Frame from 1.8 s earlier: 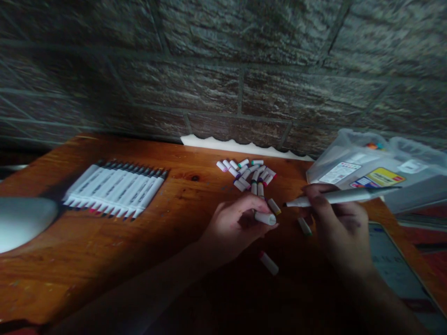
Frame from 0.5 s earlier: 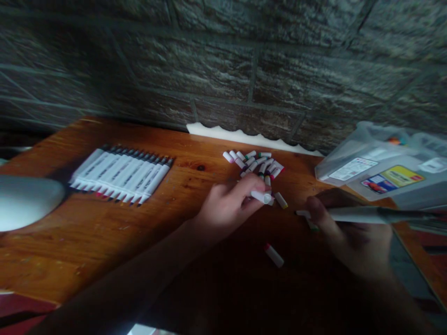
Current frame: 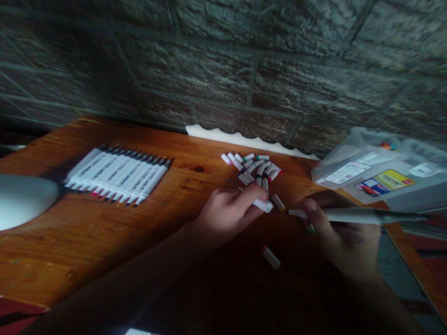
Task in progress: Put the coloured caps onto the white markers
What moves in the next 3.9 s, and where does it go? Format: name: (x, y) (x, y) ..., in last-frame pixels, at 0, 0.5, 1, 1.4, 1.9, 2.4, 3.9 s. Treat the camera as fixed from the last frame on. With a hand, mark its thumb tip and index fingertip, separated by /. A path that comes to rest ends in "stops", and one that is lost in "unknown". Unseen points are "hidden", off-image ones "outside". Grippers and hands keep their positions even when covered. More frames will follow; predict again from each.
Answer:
white dual-tip marker: (353, 215) (329, 195) (364, 209) (355, 220) (350, 225) (367, 211) (344, 204)
white cap with grey-green end: (262, 205) (264, 199) (266, 199) (273, 203) (276, 203) (283, 208) (265, 211)
left hand: (266, 207)/(263, 201) (274, 206)/(275, 200) (278, 206)/(275, 204) (281, 211)/(279, 204) (279, 210)/(283, 207) (285, 214)/(288, 213) (264, 217)/(268, 209)
right hand: (302, 206)/(302, 213) (316, 191)/(306, 180) (335, 202)/(320, 183) (311, 213)/(308, 199) (301, 215)/(299, 208) (326, 196)/(320, 189) (315, 195)/(305, 197)

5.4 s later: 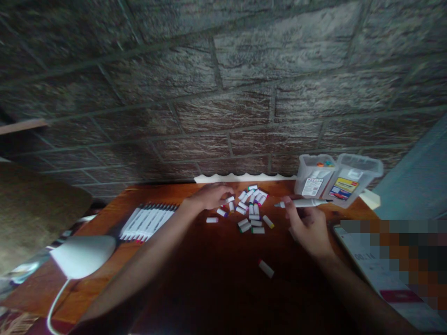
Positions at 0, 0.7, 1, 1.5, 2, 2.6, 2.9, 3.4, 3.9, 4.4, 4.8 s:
white dual-tip marker: (303, 203) (302, 203) (301, 202) (292, 208) (292, 208) (264, 197) (239, 187) (251, 197) (261, 210) (275, 244) (274, 246)
white cap with grey-green end: (256, 223) (256, 223) (256, 223) (256, 223) (256, 223) (256, 223) (257, 221) (267, 208) (277, 205) (299, 244) (296, 245)
white cap with dark pink end: (212, 220) (212, 220) (212, 220) (209, 241) (254, 212) (254, 212) (236, 203) (241, 206) (248, 215) (254, 241) (256, 246)
white cap with teal end: (230, 199) (236, 196) (238, 194) (230, 201) stops
left hand: (226, 200)/(234, 196) (230, 209)/(240, 214) (238, 200)/(243, 193) (216, 246)/(216, 241) (251, 214)/(248, 209) (251, 218)/(253, 211) (238, 206)/(236, 200) (241, 209)/(244, 208) (244, 216)/(250, 218) (265, 247)/(258, 254) (268, 250)/(262, 253)
right hand: (283, 200)/(286, 213) (281, 203)/(282, 210) (281, 203)/(279, 199) (275, 205)/(270, 207) (273, 209)/(271, 209) (264, 217)/(263, 209) (257, 225)/(255, 223) (270, 212)/(267, 208) (281, 203)/(280, 201) (289, 186)/(268, 215) (280, 186)/(268, 216)

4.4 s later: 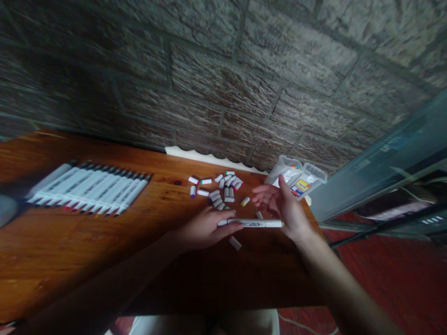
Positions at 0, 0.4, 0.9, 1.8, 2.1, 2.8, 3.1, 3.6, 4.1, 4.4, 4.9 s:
white dual-tip marker: (251, 223) (251, 225) (254, 229) (243, 239) (232, 242) (247, 222) (251, 229) (284, 188) (284, 167) (277, 171) hidden
white dual-tip marker: (134, 195) (134, 195) (134, 195) (134, 195) (134, 195) (134, 195) (134, 195) (134, 195) (134, 195) (134, 195) (142, 190)
white cap with grey-green end: (275, 223) (272, 224) (273, 230) (264, 243) (264, 241) (264, 234) (263, 239) hidden hidden hidden hidden
white cap with dark pink end: (225, 222) (226, 226) (229, 230) (214, 236) (209, 238) (223, 213) (233, 224) (279, 177) hidden hidden hidden
left hand: (241, 226)/(230, 233) (244, 229)/(234, 232) (245, 236)/(236, 238) (222, 185)/(239, 210) (215, 185)/(234, 209) (231, 194)/(231, 212) (240, 217)/(238, 222) (242, 226)/(242, 213) (238, 251)/(235, 235) (235, 225)/(229, 222) (143, 193)/(138, 193)
right hand: (278, 177)/(249, 199) (270, 175)/(249, 201) (269, 190)/(248, 212) (249, 243)/(242, 240) (235, 250)/(227, 244) (254, 232)/(251, 222) (254, 237)/(247, 230) (285, 202)/(280, 205) (294, 154)/(294, 156) (293, 157)/(291, 157) (252, 188)/(249, 189)

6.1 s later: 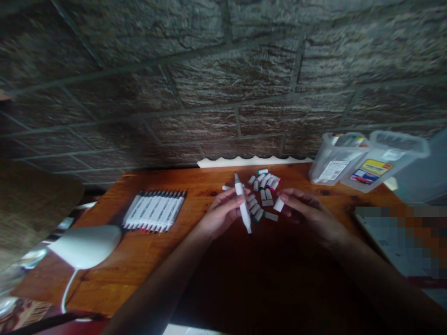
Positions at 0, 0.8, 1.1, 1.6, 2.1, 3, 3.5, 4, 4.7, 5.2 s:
white dual-tip marker: (243, 204) (250, 218) (257, 220) (257, 213) (270, 212) (313, 207) (311, 216) (319, 208) (325, 199) (311, 217)
white cap with dusky pink end: (279, 204) (288, 201) (277, 195) (270, 207) (262, 201) (264, 213) (262, 210) (263, 211) (264, 212) (263, 215)
left hand: (245, 200)/(247, 193) (261, 223)/(254, 217) (266, 223)/(266, 217) (267, 219)/(267, 211) (271, 228)/(273, 213) (271, 220)/(269, 212) stops
right hand: (281, 198)/(275, 198) (288, 193)/(284, 190) (284, 195)/(280, 189) (269, 209)/(269, 208) (265, 220)/(275, 224) (285, 211)/(281, 208) (280, 213)/(276, 205) (287, 212)/(285, 203) (295, 197)/(294, 191) (278, 222)/(277, 213)

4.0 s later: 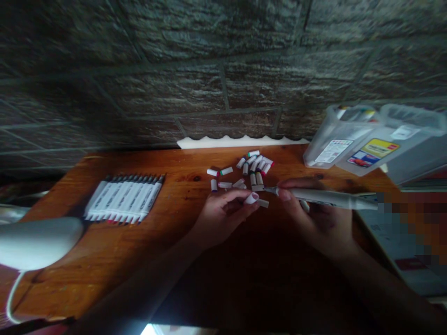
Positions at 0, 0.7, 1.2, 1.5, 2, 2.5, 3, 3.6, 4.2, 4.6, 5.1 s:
white dual-tip marker: (323, 197) (329, 185) (314, 209) (324, 182) (327, 207) (333, 168) (303, 178) (310, 170) (313, 186) (318, 191) (328, 162)
white cap with dusky pink end: (251, 198) (252, 199) (252, 203) (259, 211) (254, 201) (257, 209) (250, 202) (252, 199) (253, 207) (252, 205) (258, 209)
left hand: (259, 206)/(258, 201) (259, 209)/(259, 204) (260, 208)/(258, 201) (264, 217)/(262, 209) (261, 210)/(260, 203) (264, 216)/(263, 210) (264, 215)/(254, 203) (262, 209)/(253, 202) (264, 218)/(259, 209) (262, 214)/(258, 205) (255, 212)/(253, 200)
right hand: (280, 200)/(278, 190) (290, 183)/(289, 175) (269, 212)/(268, 201) (286, 187)/(284, 177) (279, 206)/(279, 195) (293, 174)/(292, 170) (278, 184)/(276, 183) (293, 172)/(288, 183) (278, 198)/(278, 187) (278, 199)/(278, 194) (305, 163)/(305, 174)

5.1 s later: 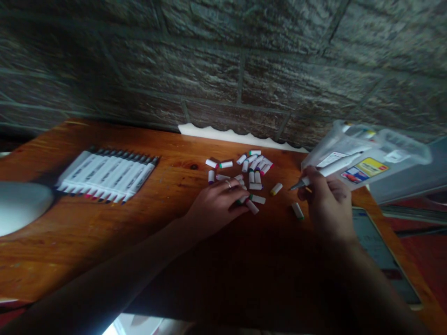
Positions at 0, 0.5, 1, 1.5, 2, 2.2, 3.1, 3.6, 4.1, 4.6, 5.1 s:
white dual-tip marker: (328, 170) (303, 196) (286, 192) (320, 202) (318, 216) (326, 211) (323, 215) (344, 195) (339, 205) (333, 209) (328, 195)
white cap with green end: (298, 212) (303, 218) (260, 206) (256, 205) (256, 206) (257, 205) (256, 206) (260, 205) (257, 203) (256, 205) (265, 214)
left hand: (249, 209)/(249, 197) (254, 208)/(252, 203) (264, 220)/(265, 211) (260, 216)/(257, 217) (258, 213)/(261, 206) (259, 216)/(261, 211) (260, 214)/(262, 208) (263, 218)/(262, 215) (261, 211)/(264, 205) (261, 214)/(262, 217) (265, 219)/(264, 226)
right hand: (307, 168)/(304, 179) (290, 210)/(304, 216) (267, 210)/(268, 199) (280, 205)/(279, 194) (271, 212)/(272, 208) (284, 200)/(284, 195) (277, 211)/(277, 207) (299, 188)/(298, 180) (290, 204)/(289, 197) (283, 210)/(284, 199) (290, 193)/(289, 183)

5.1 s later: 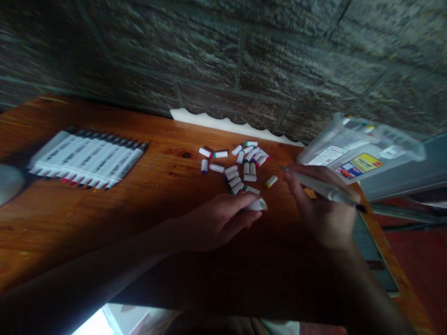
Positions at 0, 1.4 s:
white cap with green end: (257, 205) (242, 190)
left hand: (257, 211)/(256, 218) (245, 198)/(250, 187)

